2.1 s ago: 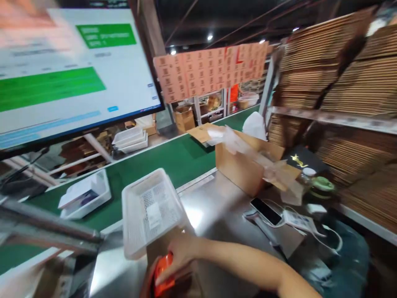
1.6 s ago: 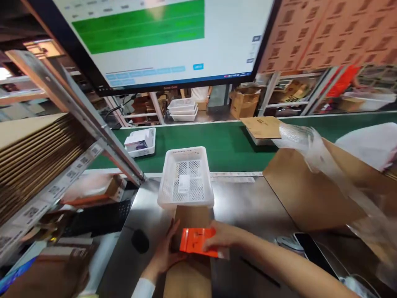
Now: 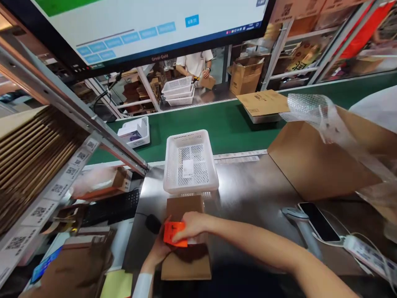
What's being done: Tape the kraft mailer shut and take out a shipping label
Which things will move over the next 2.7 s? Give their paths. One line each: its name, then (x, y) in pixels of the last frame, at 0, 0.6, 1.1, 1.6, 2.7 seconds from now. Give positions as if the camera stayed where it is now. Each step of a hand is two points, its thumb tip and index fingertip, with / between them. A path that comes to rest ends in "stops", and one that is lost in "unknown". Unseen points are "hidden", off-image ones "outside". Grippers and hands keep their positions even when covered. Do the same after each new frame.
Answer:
brown kraft cardboard mailer box: (186, 244) (189, 238) (188, 235) (195, 237) (204, 244)
orange tape dispenser: (178, 233) (225, 229) (214, 230) (256, 219) (248, 275)
left hand: (180, 243)/(171, 215) (185, 243)/(187, 223) (204, 241)/(210, 235) (214, 215)/(215, 220) (188, 245)/(191, 243)
right hand: (173, 243)/(186, 236) (227, 233)/(235, 232) (208, 238)/(213, 232) (253, 222)/(251, 219) outside/(246, 266)

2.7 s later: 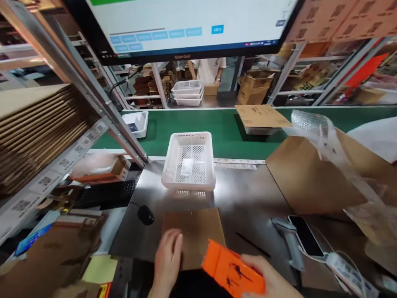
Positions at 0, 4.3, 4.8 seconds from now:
orange tape dispenser: (233, 270) (217, 238) (187, 241)
right hand: outside/(231, 263) (224, 253)/(222, 245) (173, 253)/(189, 246)

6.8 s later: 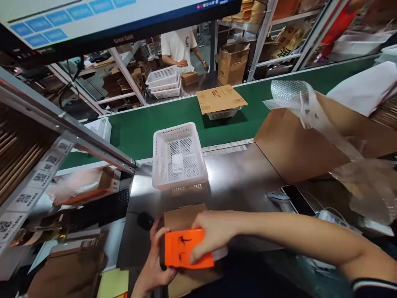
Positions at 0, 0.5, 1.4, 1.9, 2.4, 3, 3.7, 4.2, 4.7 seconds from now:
brown kraft cardboard mailer box: (189, 248) (192, 249) (194, 243) (172, 246) (213, 228) (198, 244) hidden hidden (175, 220)
orange tape dispenser: (189, 249) (218, 216) (241, 189) (246, 190) stops
left hand: (176, 266)/(168, 232) (178, 266)/(171, 230) (175, 257)/(184, 239) (147, 247)/(134, 233) (225, 241)/(216, 215) (254, 262)/(252, 244) unknown

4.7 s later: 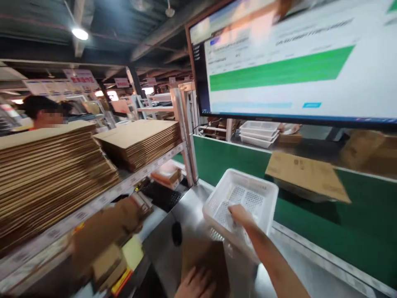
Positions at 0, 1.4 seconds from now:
brown kraft cardboard mailer box: (205, 267) (188, 283)
left hand: outside/(216, 284) outside
right hand: (224, 201)/(232, 207) outside

